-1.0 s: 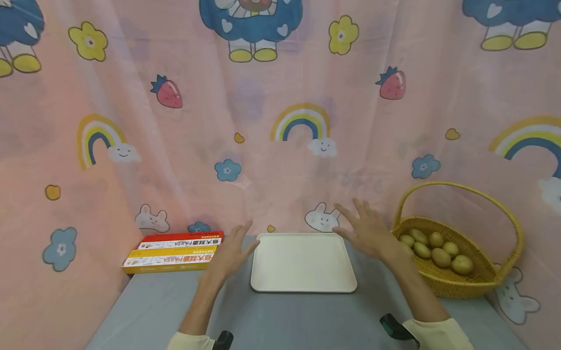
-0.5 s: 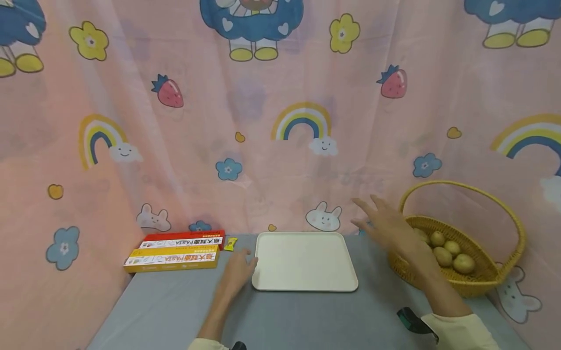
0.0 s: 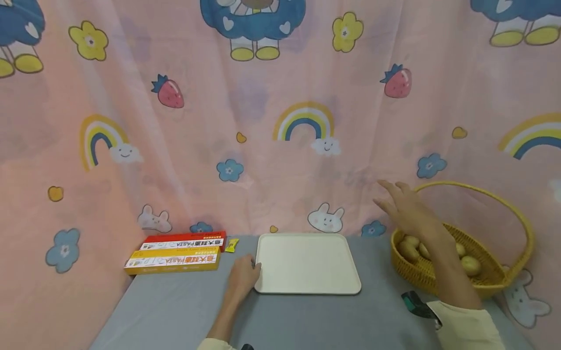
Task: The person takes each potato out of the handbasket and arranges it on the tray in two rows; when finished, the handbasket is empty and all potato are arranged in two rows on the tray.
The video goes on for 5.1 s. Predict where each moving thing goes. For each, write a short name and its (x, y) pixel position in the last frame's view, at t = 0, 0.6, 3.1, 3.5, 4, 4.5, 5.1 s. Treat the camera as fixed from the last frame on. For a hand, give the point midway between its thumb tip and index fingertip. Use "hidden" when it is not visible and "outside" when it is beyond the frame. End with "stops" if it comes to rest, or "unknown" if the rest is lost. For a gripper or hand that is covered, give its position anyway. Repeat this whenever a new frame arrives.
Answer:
oval yellow potato: (408, 252) (408, 252) hidden (369, 215) (306, 220) (274, 244) (265, 241)
right hand: (383, 189) (396, 181) unknown

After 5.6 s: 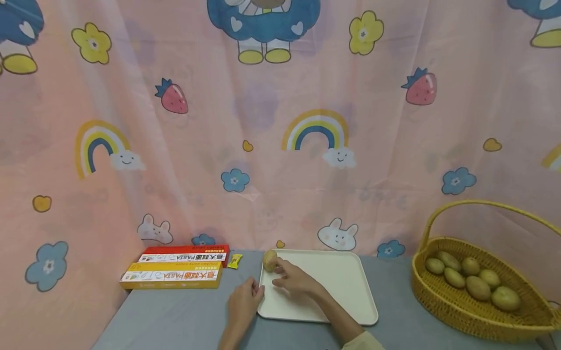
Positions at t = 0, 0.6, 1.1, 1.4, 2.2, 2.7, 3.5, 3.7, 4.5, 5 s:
small round potato: (435, 264) (435, 264) (435, 264) (435, 264) hidden hidden (432, 260) (431, 244) (379, 227) (323, 234)
right hand: (279, 272) (279, 274) (286, 264) (307, 242) (431, 238) unknown

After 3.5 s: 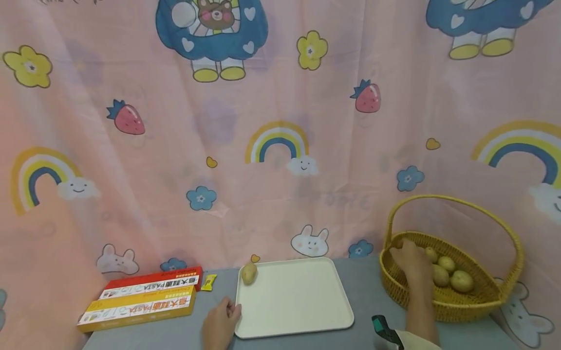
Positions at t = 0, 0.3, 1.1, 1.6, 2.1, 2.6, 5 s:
small round potato: (397, 254) (394, 239) (346, 229) (295, 242) (278, 265) (276, 269) (277, 269)
right hand: (402, 245) (396, 231) (347, 225) (299, 240) (283, 266) (283, 270) unknown

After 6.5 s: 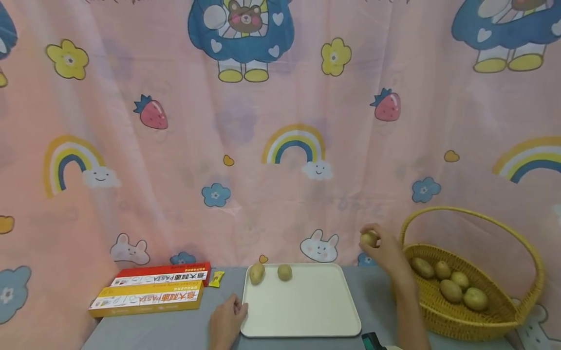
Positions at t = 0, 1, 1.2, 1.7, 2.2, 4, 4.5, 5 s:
small yellow potato: (368, 240) (338, 241) (323, 248) (309, 270) stops
oval brownish potato: (443, 269) (443, 269) (443, 269) (443, 269) (443, 269) hidden (411, 267) (401, 244)
right hand: (368, 237) (342, 238) (329, 246) (316, 267) (320, 262) unknown

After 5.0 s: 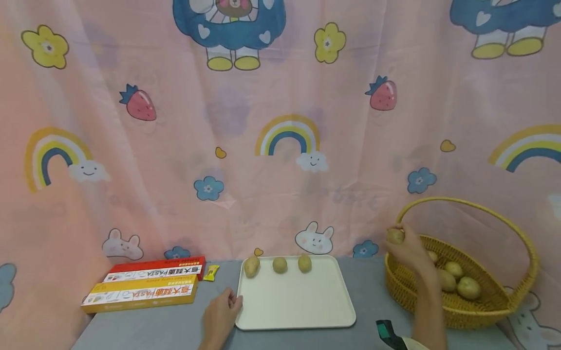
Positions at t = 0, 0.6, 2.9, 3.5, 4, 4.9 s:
oval brownish potato: (395, 236) (334, 251) (331, 262) stops
large brownish potato: (446, 280) (446, 280) hidden (400, 244) (357, 236) (265, 279)
right hand: (391, 233) (340, 252) unknown

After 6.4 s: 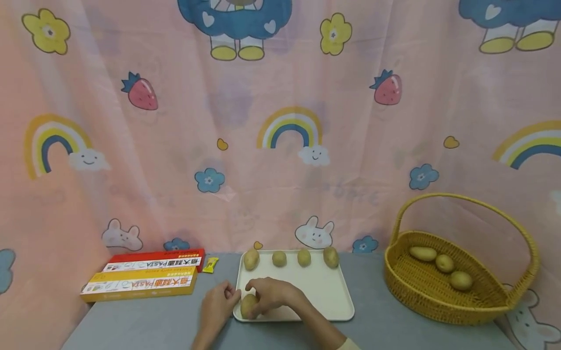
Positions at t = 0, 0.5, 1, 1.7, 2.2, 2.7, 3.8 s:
large yellow potato: (461, 280) (461, 280) (461, 280) (461, 280) hidden hidden (387, 233)
right hand: (256, 301) (263, 294) (291, 261) (371, 229) (453, 254) unknown

